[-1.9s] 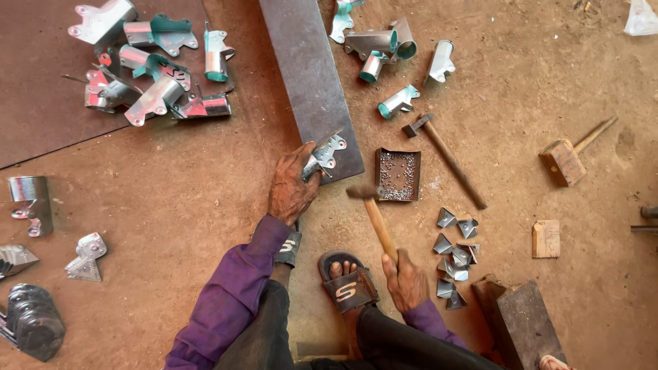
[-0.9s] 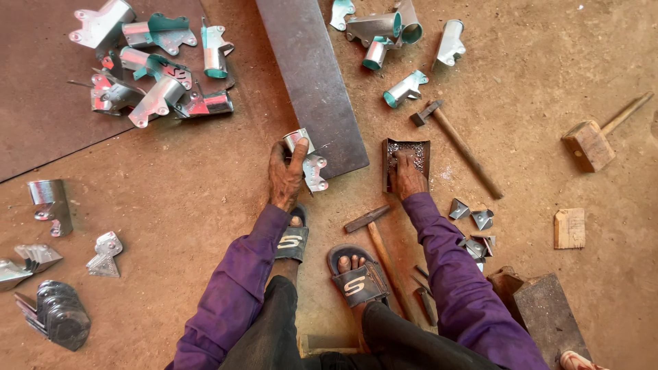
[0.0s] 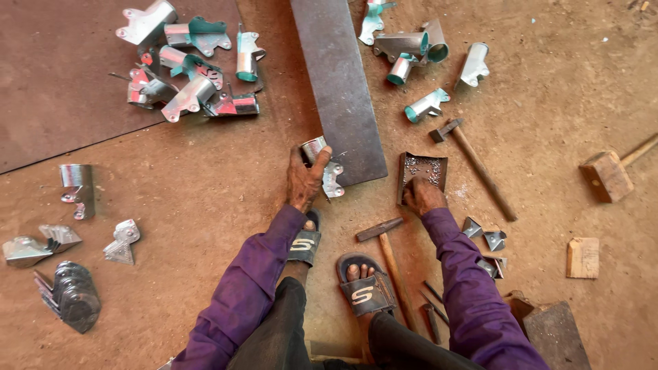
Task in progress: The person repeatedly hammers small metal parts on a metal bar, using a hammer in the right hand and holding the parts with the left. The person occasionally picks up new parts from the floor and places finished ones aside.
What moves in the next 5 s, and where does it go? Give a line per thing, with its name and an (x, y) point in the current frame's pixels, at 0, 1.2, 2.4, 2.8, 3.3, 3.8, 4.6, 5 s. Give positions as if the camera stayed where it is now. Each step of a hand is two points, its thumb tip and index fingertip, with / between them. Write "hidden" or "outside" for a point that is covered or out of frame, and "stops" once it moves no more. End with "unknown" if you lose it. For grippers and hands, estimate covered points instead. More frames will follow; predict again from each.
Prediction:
cross-peen hammer with light wooden handle: (391, 262) (391, 262) (372, 202) (367, 198) (385, 214) (396, 256) (398, 261) (398, 261)
left hand: (327, 150)/(310, 145) (310, 143)/(308, 143) (334, 143)/(319, 143) (336, 144)/(319, 144) (335, 144)/(317, 143) (332, 143)/(318, 139) (328, 138)/(311, 134) (324, 138)/(306, 132)
right hand: (407, 190)/(413, 186) (363, 183)/(362, 175) (389, 236)/(388, 245) (385, 234)/(388, 231) (386, 242)/(391, 237) (405, 278)/(410, 283) (409, 187)/(412, 186) (412, 190)/(418, 188)

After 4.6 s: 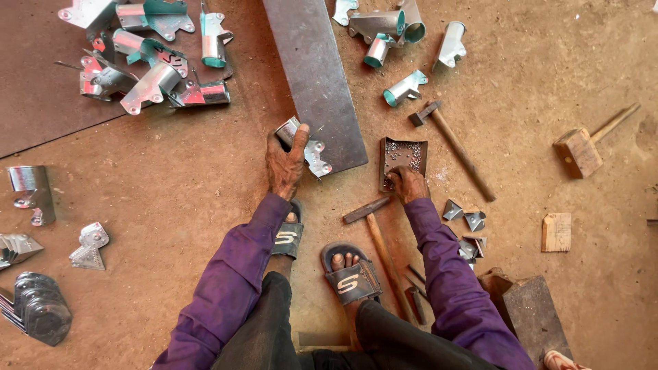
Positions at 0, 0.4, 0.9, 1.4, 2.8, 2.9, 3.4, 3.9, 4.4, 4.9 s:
cross-peen hammer with light wooden handle: (381, 249) (381, 249) (381, 249) (381, 249) (390, 238) (390, 237) (393, 244) stops
silver sheet-metal tube bracket: (303, 146) (301, 146) (296, 142) (298, 142) (300, 138) (293, 133) (319, 209) (298, 148) (299, 145) (276, 136)
left hand: (306, 129)/(288, 124) (302, 128)/(282, 122) (294, 125)/(281, 123) (296, 125)/(281, 124) (292, 118)/(284, 117) (287, 115)/(280, 113) (328, 202)/(320, 188) (293, 129)/(284, 128) (297, 127)/(285, 126) (263, 117)/(265, 117)
right hand: (391, 174)/(394, 172) (395, 176)/(400, 173) (402, 175)/(403, 173) (405, 168)/(404, 164) (395, 266)/(398, 270) (395, 264)/(394, 271) (401, 228)/(403, 226) (396, 166)/(403, 159) (395, 163)/(400, 159) (322, 163)/(323, 155)

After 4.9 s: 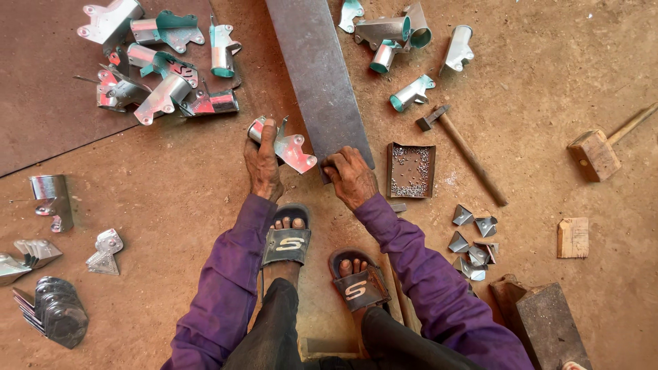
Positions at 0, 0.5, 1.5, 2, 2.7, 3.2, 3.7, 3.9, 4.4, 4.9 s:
cross-peen hammer with light wooden handle: (396, 269) (390, 244) (391, 215) (370, 212) (369, 204) (386, 206) (454, 287) (373, 215) (393, 251) (393, 251)
silver sheet-metal tube bracket: (283, 144) (300, 145) (302, 147) (301, 145) (302, 145) (299, 145) (300, 146) (297, 145) (188, 78) (184, 38)
left hand: (269, 125)/(272, 124) (288, 125)/(290, 126) (304, 130)/(283, 128) (304, 130)/(283, 129) (303, 128)/(280, 127) (300, 129)/(282, 131) (302, 130)/(284, 130) (297, 130)/(279, 130) (185, 111)/(208, 116) (280, 167)/(281, 163)
right hand: (328, 170)/(329, 162) (393, 277)/(403, 268) (392, 262)/(393, 254) (382, 245)/(385, 244) (386, 242)/(393, 239) (392, 247)/(398, 239) (400, 248)/(396, 248) (382, 248)/(392, 251) (410, 208)/(417, 201) (435, 104)/(441, 95)

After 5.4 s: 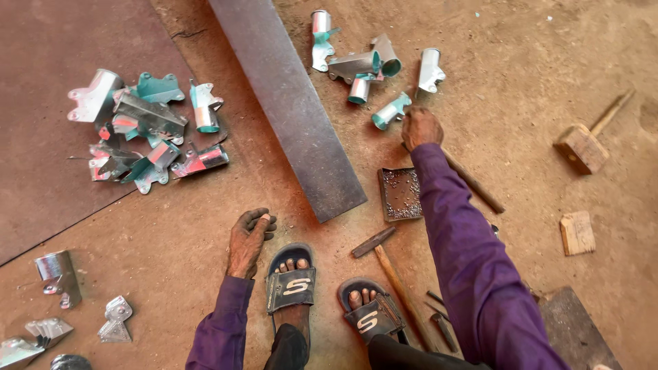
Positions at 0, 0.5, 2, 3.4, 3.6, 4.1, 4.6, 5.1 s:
silver and teal tube bracket: (392, 111) (316, 98) (199, 103) stops
silver and teal tube bracket: (354, 65) (354, 65) (290, 204) (291, 195) (297, 191) (305, 190) stops
left hand: (266, 216)/(267, 210) (274, 222)/(274, 216) (324, 219)/(300, 194) (321, 211)/(307, 180) (318, 208)/(304, 178) (314, 208)/(302, 179) stops
right hand: (406, 115)/(408, 114) (358, 114)/(356, 103) (405, 189)/(410, 176) (406, 184)/(403, 168) (407, 186)/(409, 180) (410, 191)/(409, 190) (366, 191)/(365, 188) (356, 211)/(358, 205)

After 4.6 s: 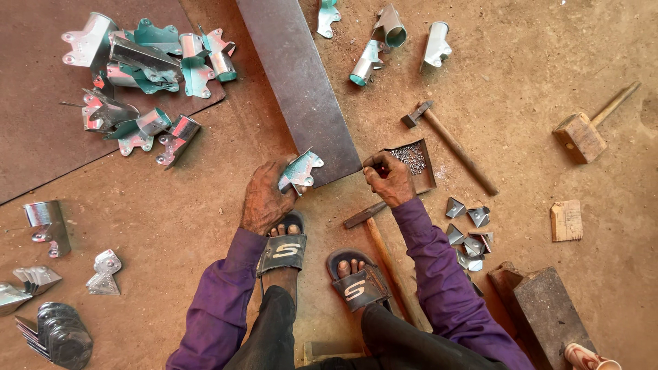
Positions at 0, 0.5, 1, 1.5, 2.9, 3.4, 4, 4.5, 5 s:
cross-peen hammer with light wooden handle: (383, 252) (383, 252) (388, 248) (367, 202) (504, 288) (390, 234) (388, 255) stops
silver and teal tube bracket: (299, 172) (303, 170) (308, 168) (311, 170) (312, 172) (311, 168) (306, 163) (307, 164) (285, 158)
left hand: (304, 185)/(294, 155) (308, 184)/(297, 153) (317, 183)/(302, 152) (313, 183)/(305, 154) (309, 185)/(306, 155) (316, 183)/(302, 151) (307, 180)/(296, 147) (308, 181)/(298, 149) (288, 176)/(274, 149)
right hand: (365, 169)/(365, 166) (353, 189)/(356, 183) (394, 269)/(405, 266) (381, 229)/(383, 236) (430, 264)/(436, 252) (391, 262)/(397, 265) (404, 255)/(395, 251) (384, 252)/(380, 248) (325, 174)/(320, 165)

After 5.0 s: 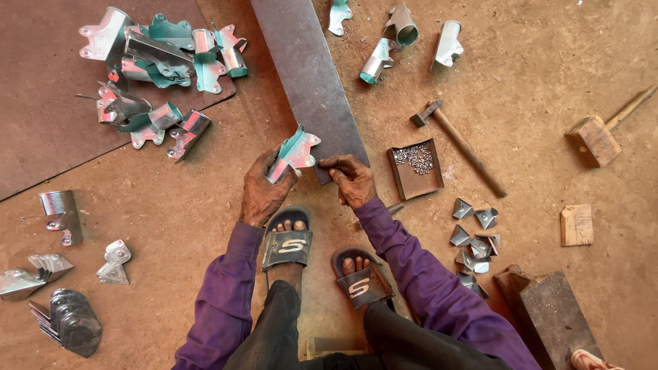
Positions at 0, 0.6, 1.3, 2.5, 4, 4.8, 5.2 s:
cross-peen hammer with light wooden handle: (392, 257) (397, 250) (398, 239) (422, 243) (387, 254) stops
silver and teal tube bracket: (293, 154) (316, 155) (319, 162) (319, 162) (306, 164) (301, 166) (284, 165)
left hand: (296, 172)/(282, 145) (320, 174)/(310, 143) (317, 177)/(311, 147) (318, 179)/(312, 146) (298, 148)/(298, 146) (300, 149)/(290, 145) (278, 146)/(276, 143)
right hand: (332, 171)/(328, 162) (404, 278)/(414, 269) (414, 269)/(416, 278) (409, 278)/(410, 273) (414, 162)/(418, 158) (417, 168)/(415, 165) (326, 167)/(325, 162)

